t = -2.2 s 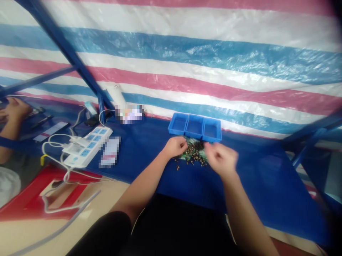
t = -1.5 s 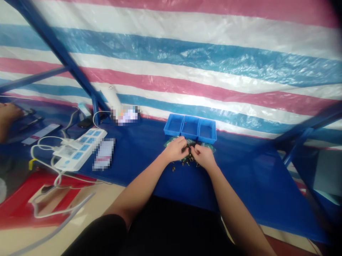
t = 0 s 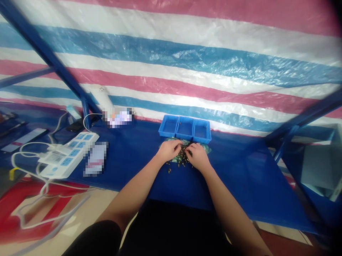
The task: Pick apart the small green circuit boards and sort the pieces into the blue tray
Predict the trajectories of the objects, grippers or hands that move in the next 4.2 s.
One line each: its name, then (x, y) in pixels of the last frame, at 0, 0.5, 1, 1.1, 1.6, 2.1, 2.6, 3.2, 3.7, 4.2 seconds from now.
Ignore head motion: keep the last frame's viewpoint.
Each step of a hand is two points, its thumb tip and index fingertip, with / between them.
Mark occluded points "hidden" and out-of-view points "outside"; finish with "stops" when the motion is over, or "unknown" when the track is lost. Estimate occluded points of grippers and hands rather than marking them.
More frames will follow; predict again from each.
left hand: (179, 146)/(183, 145) (185, 151)/(186, 147) (183, 147)/(185, 145) stops
right hand: (187, 151)/(185, 152) (191, 146)/(189, 146) (190, 147)/(188, 144) (189, 148)/(187, 145) stops

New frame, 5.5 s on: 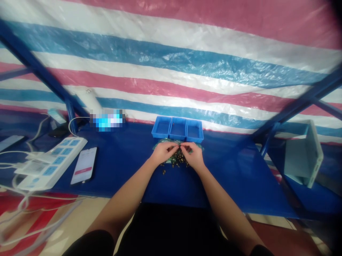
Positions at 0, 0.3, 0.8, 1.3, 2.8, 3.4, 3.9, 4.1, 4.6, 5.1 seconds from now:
small green circuit board: hidden hidden hidden hidden hidden hidden hidden hidden (188, 151) (180, 146)
tiny dark electronic component: (180, 145) (179, 145) (179, 145) (180, 145) (179, 145) (194, 136) hidden hidden hidden hidden
right hand: (183, 148)/(181, 146) (183, 148)/(181, 146) (183, 148)/(181, 146) (183, 147)/(181, 145) (182, 148)/(181, 145) (196, 137)/(196, 134) (185, 151)/(186, 146) (185, 156)/(186, 146) (189, 150)/(186, 150) (185, 147)/(183, 145)

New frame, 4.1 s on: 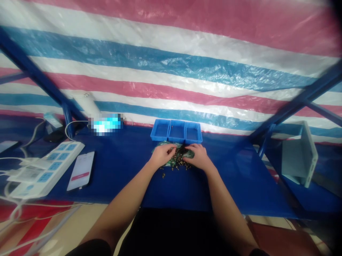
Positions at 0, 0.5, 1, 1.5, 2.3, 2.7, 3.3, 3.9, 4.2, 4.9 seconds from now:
small green circuit board: hidden (187, 153) (180, 149) stops
right hand: (184, 159)/(185, 148) (188, 153)/(185, 152) (184, 150)/(183, 148) (183, 150)/(183, 150) (183, 149)/(183, 148) (184, 149)/(183, 150) stops

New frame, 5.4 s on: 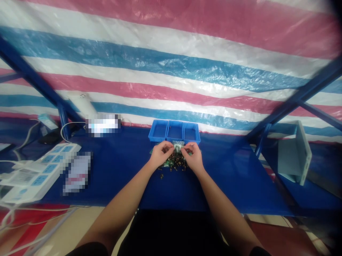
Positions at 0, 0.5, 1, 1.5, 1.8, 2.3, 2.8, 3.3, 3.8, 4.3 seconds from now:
small green circuit board: (178, 146) (178, 147) (177, 147) (177, 147) (177, 148) (180, 164) (180, 170) (179, 151) (178, 147) (178, 146)
right hand: (182, 149)/(185, 146) (182, 149)/(182, 148) (183, 149)/(182, 148) (183, 150)/(181, 148) (182, 150)/(182, 149) (183, 149)/(183, 147) (179, 181)/(174, 171) (181, 151)/(183, 150) (182, 150)/(183, 144) (182, 150)/(183, 147)

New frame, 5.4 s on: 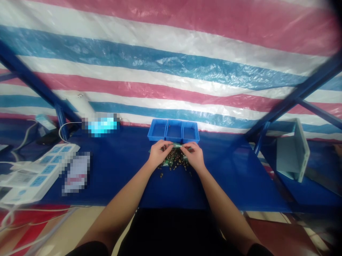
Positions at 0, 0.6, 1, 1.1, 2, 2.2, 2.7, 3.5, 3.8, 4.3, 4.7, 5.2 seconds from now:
small green circuit board: (177, 146) (178, 145) (177, 146) (177, 146) (177, 145) (178, 146) (177, 145) (178, 147) (177, 148) (176, 145) (176, 144) (158, 128)
left hand: (173, 147)/(172, 145) (171, 148)/(173, 145) (172, 148)/(173, 146) (172, 148)/(172, 145) (172, 147)/(172, 145) (171, 147)/(173, 146) (173, 150)/(172, 143) (174, 149)/(173, 147) (173, 149)/(173, 145) (172, 148)/(172, 146) (174, 149)/(174, 147) (160, 139)/(154, 130)

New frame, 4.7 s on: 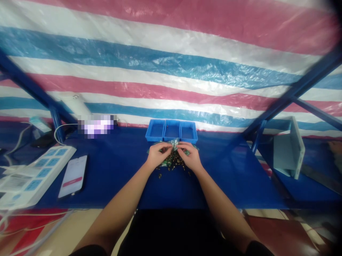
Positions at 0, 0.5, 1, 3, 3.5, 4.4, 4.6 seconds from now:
small green circuit board: (174, 144) (155, 128) (156, 132) stops
left hand: (172, 149)/(172, 147) (157, 140)/(151, 131) (154, 139)/(155, 136) (157, 142)/(155, 136) (159, 142)/(159, 137) (170, 149)/(173, 144) (173, 151)/(175, 147)
right hand: (180, 150)/(177, 147) (181, 149)/(178, 148) (180, 149)/(177, 149) (195, 160)/(189, 169) (184, 154)/(183, 148) (183, 146)/(181, 146) (180, 148)/(179, 149)

